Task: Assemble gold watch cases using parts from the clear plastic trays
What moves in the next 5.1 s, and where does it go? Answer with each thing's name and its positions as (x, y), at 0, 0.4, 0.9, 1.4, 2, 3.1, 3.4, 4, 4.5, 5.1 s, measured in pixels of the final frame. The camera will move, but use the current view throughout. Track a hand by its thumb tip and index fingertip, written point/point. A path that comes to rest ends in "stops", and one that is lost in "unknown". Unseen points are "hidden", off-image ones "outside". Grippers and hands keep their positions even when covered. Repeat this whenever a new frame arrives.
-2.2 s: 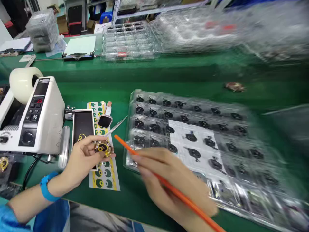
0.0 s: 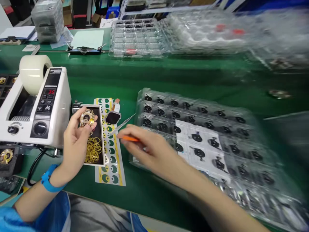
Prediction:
orange plastic pry stick: (130, 139) (181, 163) (147, 146) (141, 149) (146, 145) (155, 175) (183, 145) (161, 143) (146, 147) (136, 145)
gold watch case: (87, 119) (94, 120) (113, 135) (115, 138) (116, 139) (122, 149) (122, 142) (122, 143) (120, 142) (119, 143)
black disc part with flex tab: (155, 137) (155, 137) (155, 137) (162, 153) hidden hidden (176, 129) (157, 138) (145, 138) (145, 134)
left hand: (91, 123)/(87, 107) (97, 125)/(93, 109) (115, 137)/(114, 125) (119, 140)/(118, 130) (132, 149)/(118, 155) (129, 148)/(121, 162) (122, 146)/(127, 128) (119, 150)/(124, 130) (125, 151)/(125, 135) (132, 141)/(119, 137)
right hand: (124, 137)/(123, 144) (165, 154)/(155, 158) (146, 151)/(145, 151) (147, 153)/(143, 151) (124, 145)/(133, 154) (141, 164)/(123, 157) (148, 136)/(142, 142) (131, 140)/(130, 149) (128, 140)/(126, 147) (124, 140)/(125, 143)

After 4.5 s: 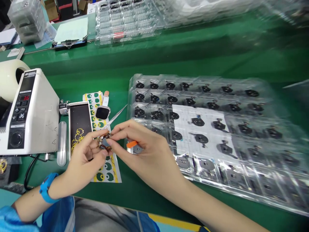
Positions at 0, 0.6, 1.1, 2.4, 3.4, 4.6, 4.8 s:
orange plastic pry stick: (130, 144) (121, 143) hidden (127, 162) (136, 165) (137, 153) (133, 157)
gold watch case: (104, 142) (103, 143) (97, 143) (94, 149) (95, 153) (98, 153) (98, 154)
black disc part with flex tab: (105, 143) (103, 143) (95, 140) hidden hidden hidden hidden
left hand: (109, 150)/(110, 133) (112, 141)/(104, 136) (99, 140)/(91, 142) (100, 148)/(108, 138) (108, 155)/(98, 150) (93, 148)/(104, 142) (92, 152)/(104, 147)

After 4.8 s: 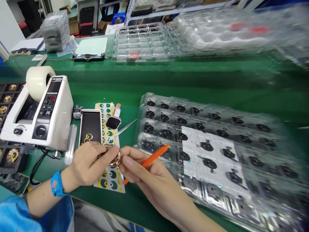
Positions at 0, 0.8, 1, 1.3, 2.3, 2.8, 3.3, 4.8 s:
orange plastic pry stick: (147, 163) (150, 161) (150, 161) (149, 160) (146, 160) hidden hidden (144, 169)
gold watch case: (112, 157) (113, 156) (113, 155) (113, 155) (114, 158) hidden hidden (111, 165)
left hand: (106, 154)/(118, 152) (114, 158)/(118, 163) (114, 162)/(123, 165) (113, 161)/(122, 163) (104, 168)/(113, 167) (28, 161)/(44, 162) (31, 167)/(34, 176) (108, 160)/(99, 172)
right hand: (122, 155)/(119, 169) (128, 154)/(119, 166) (129, 152)/(121, 165) (123, 155)/(118, 163) (120, 158)/(119, 165) unknown

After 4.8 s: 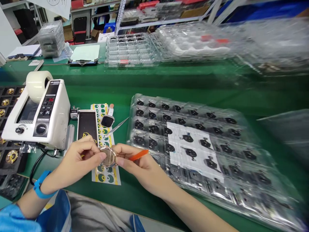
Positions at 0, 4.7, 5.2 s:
gold watch case: (107, 157) (157, 86) (157, 86)
left hand: (104, 153)/(96, 164) outside/(6, 159) (0, 123)/outside

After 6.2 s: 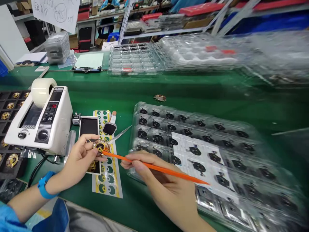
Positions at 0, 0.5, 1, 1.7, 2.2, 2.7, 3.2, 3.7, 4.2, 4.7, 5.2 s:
orange plastic pry stick: (154, 168) (129, 183) (162, 180) (155, 151) (169, 186) (120, 160) (111, 167) (103, 175) (150, 146) (151, 146) (133, 155)
gold watch case: (101, 148) (99, 145) (102, 153) (104, 156) (96, 154) (104, 153) (87, 139) (97, 144) (100, 147) (99, 148) (92, 147)
black disc part with flex tab: (142, 134) (142, 134) (142, 134) (142, 134) (142, 134) (142, 134) (142, 134) (142, 134) (142, 134) (133, 149) (100, 159)
thin yellow ring: (100, 148) (99, 148) (103, 157) (104, 160) (98, 155) (105, 156) hidden hidden hidden hidden hidden
left hand: (105, 148)/(102, 139) (100, 145)/(103, 138) (109, 158)/(105, 149) (108, 168)/(110, 154) (107, 158)/(101, 153) (102, 164)/(109, 148) (89, 144)/(91, 134) (97, 148)/(95, 140) (104, 153)/(99, 142) (108, 158)/(108, 149) (107, 157)/(100, 167)
right hand: (134, 160)/(123, 161) (125, 185)/(109, 181) (130, 167)/(122, 165) (147, 148)/(138, 151) (135, 169)/(122, 170) (113, 155)/(109, 156) (103, 162)/(108, 175) (98, 163)/(90, 165) (151, 145)/(145, 147) (132, 148)/(139, 154) (116, 154)/(111, 158)

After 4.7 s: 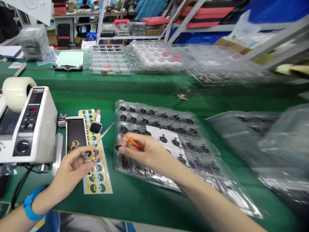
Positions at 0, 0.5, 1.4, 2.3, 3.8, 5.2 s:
orange plastic pry stick: (132, 142) (120, 155) (121, 154) (111, 156) (111, 172) (113, 180)
gold watch case: (88, 155) (87, 156) (98, 159) (94, 158) (88, 161) (86, 165)
black disc part with flex tab: (118, 148) (82, 167) (96, 157) (96, 154) hidden hidden
left hand: (97, 162)/(96, 151) (97, 161)/(91, 172) (93, 166)/(100, 147) (98, 158)/(98, 153) (94, 160)/(96, 155) (94, 168)/(90, 166)
right hand: (117, 146)/(123, 151) (104, 156)/(100, 161) (102, 158)/(104, 165) (99, 156)/(101, 158) (98, 163)/(93, 159) (96, 167)/(98, 176)

